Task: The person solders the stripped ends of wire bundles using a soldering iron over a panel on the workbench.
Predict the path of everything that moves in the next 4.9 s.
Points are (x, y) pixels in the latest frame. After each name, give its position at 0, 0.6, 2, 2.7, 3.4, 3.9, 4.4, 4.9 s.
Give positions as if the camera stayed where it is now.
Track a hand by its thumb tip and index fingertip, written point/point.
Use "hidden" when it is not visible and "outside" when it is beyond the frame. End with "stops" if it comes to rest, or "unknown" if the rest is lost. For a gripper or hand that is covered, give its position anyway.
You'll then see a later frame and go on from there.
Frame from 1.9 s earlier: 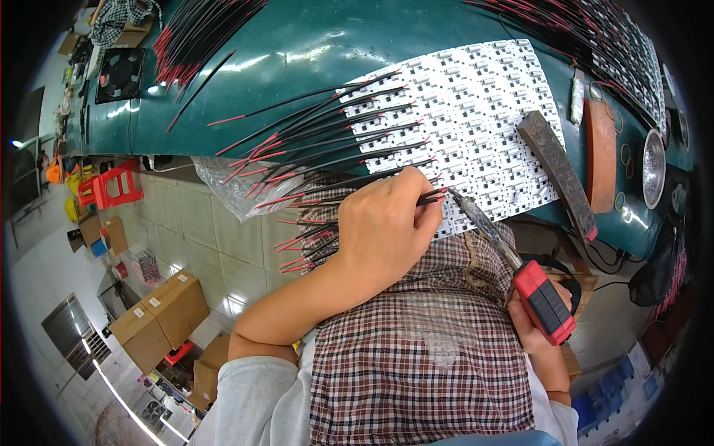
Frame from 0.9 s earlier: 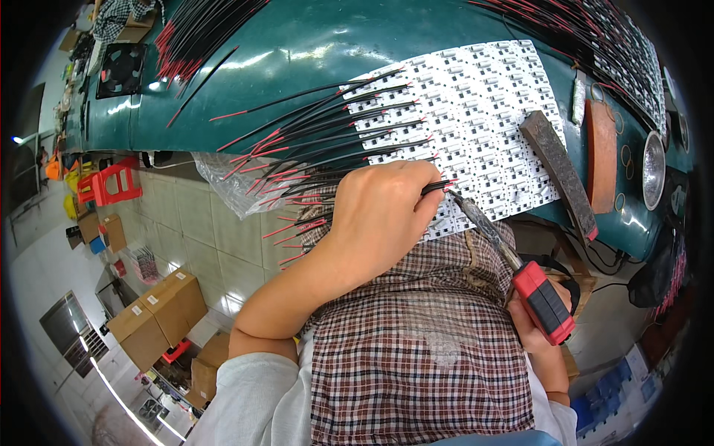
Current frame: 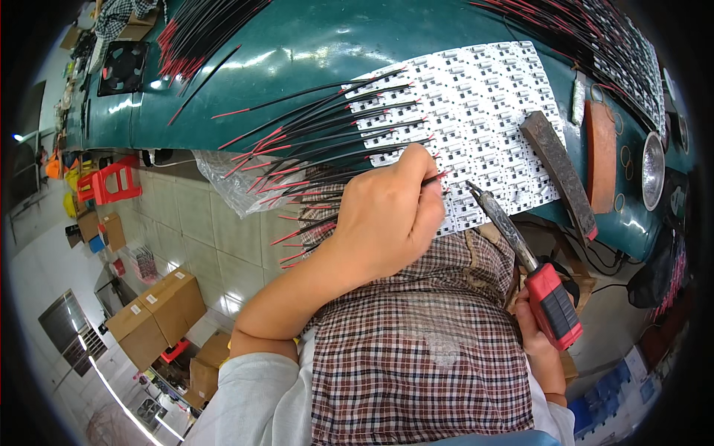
red soldering iron: (535, 272) (536, 280) (523, 274) (533, 270) (543, 276) (521, 279) (525, 280) (519, 282)
small bunch of red-tipped black wires: (359, 211) (365, 225) (360, 214) (360, 214) (361, 212) (360, 224) stops
left hand: (439, 188)/(426, 182) (432, 210)/(436, 194) (431, 200)/(431, 196) (432, 201)/(433, 196) (432, 192)/(426, 194) (441, 206)/(435, 208) stops

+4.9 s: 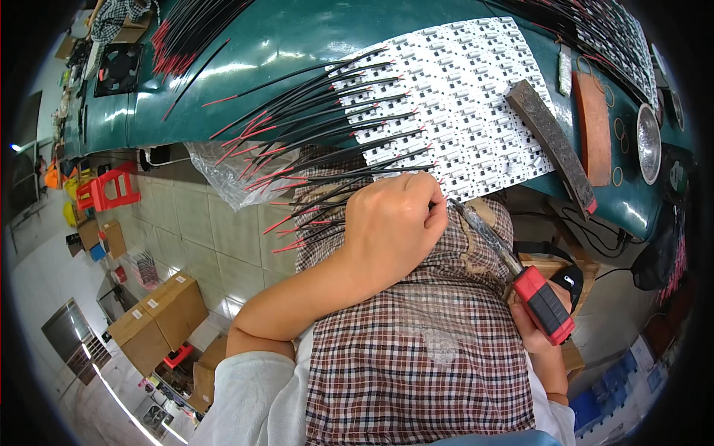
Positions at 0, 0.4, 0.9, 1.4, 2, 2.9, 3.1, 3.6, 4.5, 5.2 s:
red soldering iron: (521, 275) (557, 254) (567, 227) (559, 201) (560, 185) (593, 171) (620, 161) (556, 105) (605, 115) hidden
white circuit board panel: (448, 113) (448, 113) (448, 113) (448, 113) (448, 113) (448, 113) (448, 113) (451, 109) (415, 117) (415, 117)
thick bundle of red-tipped black wires: hidden hidden hidden (202, 29) (208, 33) (184, 25) outside (416, 160) hidden hidden
left hand: (434, 201)/(431, 202) (434, 199)/(430, 198) (215, 50)/(206, 36) (227, 27)/(218, 17) (226, 24)/(224, 19) (175, 6)/outside outside (455, 179)/(449, 167) unknown
right hand: (509, 308)/(518, 295) (529, 292)/(535, 282) (545, 264)/(547, 257) (545, 244)/(545, 241) (546, 225)/(549, 223) (577, 212)/(578, 207) (589, 198)/(601, 182) (550, 156)/(576, 132) (579, 157)/(607, 141) unknown

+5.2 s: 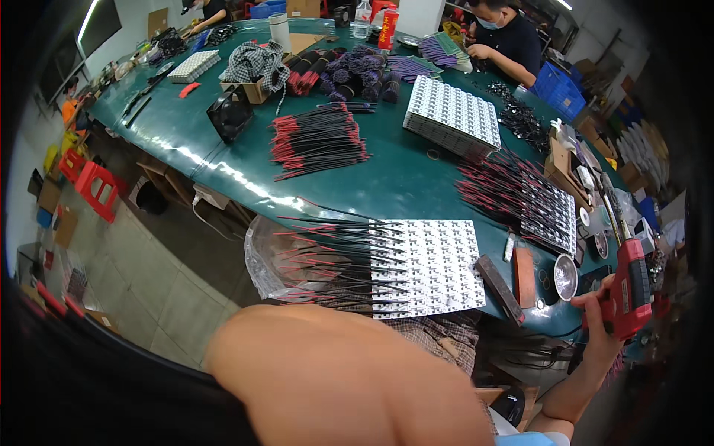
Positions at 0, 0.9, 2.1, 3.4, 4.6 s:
red soldering iron: (626, 259) (640, 274) (483, 281) (481, 283) (494, 279)
thick bundle of red-tipped black wires: (178, 396) (339, 185) (379, 232) (385, 233) (383, 218)
left hand: (278, 344)/(314, 329) (382, 164)/(415, 171) (411, 231)/(405, 224) (410, 231)/(403, 224) (416, 210)/(404, 210)
right hand: (591, 300)/(609, 278) (605, 308)/(618, 285) (470, 311)/(478, 296) (469, 309)/(474, 301) (481, 304)/(487, 297)

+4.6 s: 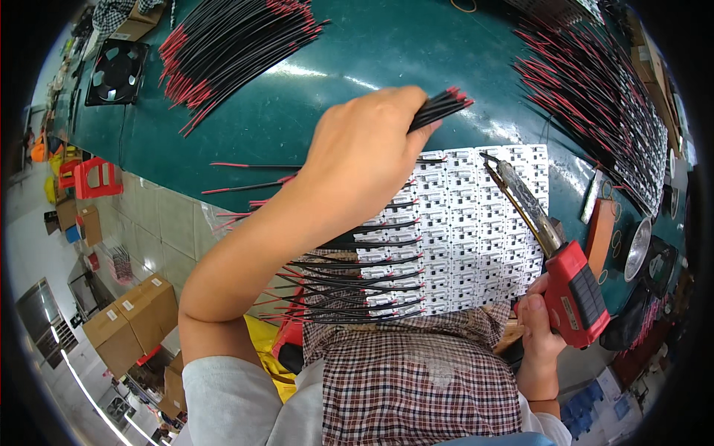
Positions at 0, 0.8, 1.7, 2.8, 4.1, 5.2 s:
red soldering iron: (558, 254) (532, 267) (530, 263) (543, 265) (526, 275) (521, 279)
thick bundle of red-tipped black wires: (368, 151) (381, 188) (382, 188) (378, 173) (375, 209) (381, 196)
left hand: (435, 127)/(412, 123) (427, 182)/(420, 165) (431, 182)/(418, 167) (436, 155)/(418, 146) (430, 204)/(423, 186) (439, 197)/(430, 180)
right hand: (529, 296)/(541, 280) (503, 312)/(512, 294) (502, 307)/(512, 293) (514, 309)/(529, 285) (499, 319)/(507, 304) (499, 321)/(505, 305)

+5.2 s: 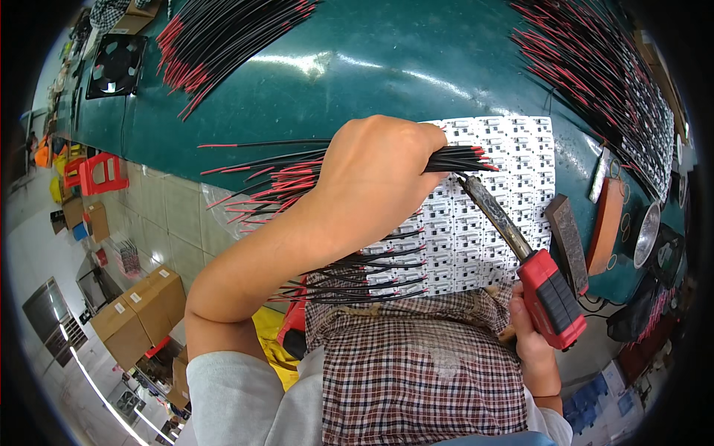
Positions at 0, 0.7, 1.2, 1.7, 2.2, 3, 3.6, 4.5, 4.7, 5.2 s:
red soldering iron: (529, 261) (549, 263) (548, 275) (543, 277) (534, 280) (532, 274) (523, 278) (543, 286) (534, 290) (531, 292)
thick bundle of red-tipped black wires: (379, 171) (375, 170) (370, 194) (377, 194) (377, 201) (383, 199) (385, 196) (362, 181) (381, 220) (382, 217)
left hand: (440, 171)/(430, 153) (439, 160)/(433, 141) (423, 182)/(430, 162) (444, 184)/(428, 172) (431, 202)/(432, 179) (430, 197)/(428, 180) (433, 201)/(433, 176) (419, 167)/(421, 144) (429, 211)/(435, 190) (421, 216)/(437, 188)
right hand: (505, 305)/(512, 288) (517, 304)/(524, 294) (514, 316)/(522, 301) (510, 319)/(518, 303) (505, 321)/(514, 298) (503, 316)/(511, 295) (502, 316)/(510, 297) (509, 325)/(517, 308) (504, 329)/(513, 310) (502, 331)/(513, 309)

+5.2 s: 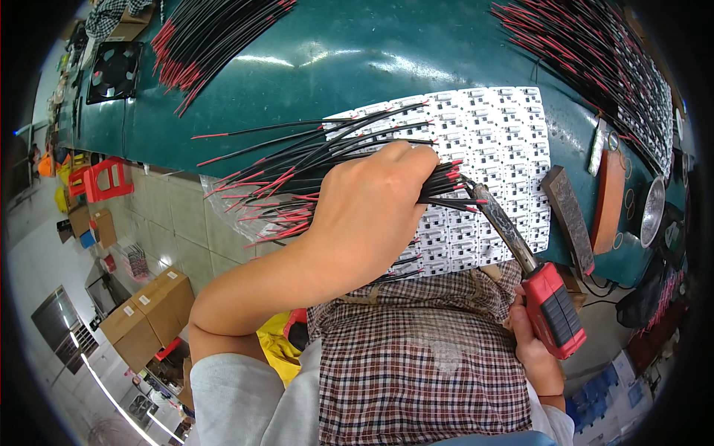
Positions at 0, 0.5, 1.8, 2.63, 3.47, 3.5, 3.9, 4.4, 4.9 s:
red soldering iron: (534, 273) (523, 268) (535, 270) (534, 285) (521, 275) (521, 275) (515, 276) (525, 276) (530, 283)
thick bundle of red-tipped black wires: (370, 196) (372, 197) (375, 189) (371, 212) (381, 206) (381, 206) (381, 199) (379, 199) (360, 189)
left hand: (410, 194)/(423, 164) (419, 195)/(421, 173) (428, 188)/(413, 172) (411, 204)/(420, 178) (425, 207)/(421, 189) (426, 206)/(421, 188) (429, 204)/(423, 188) (429, 199)/(421, 182) (413, 170)/(414, 156)

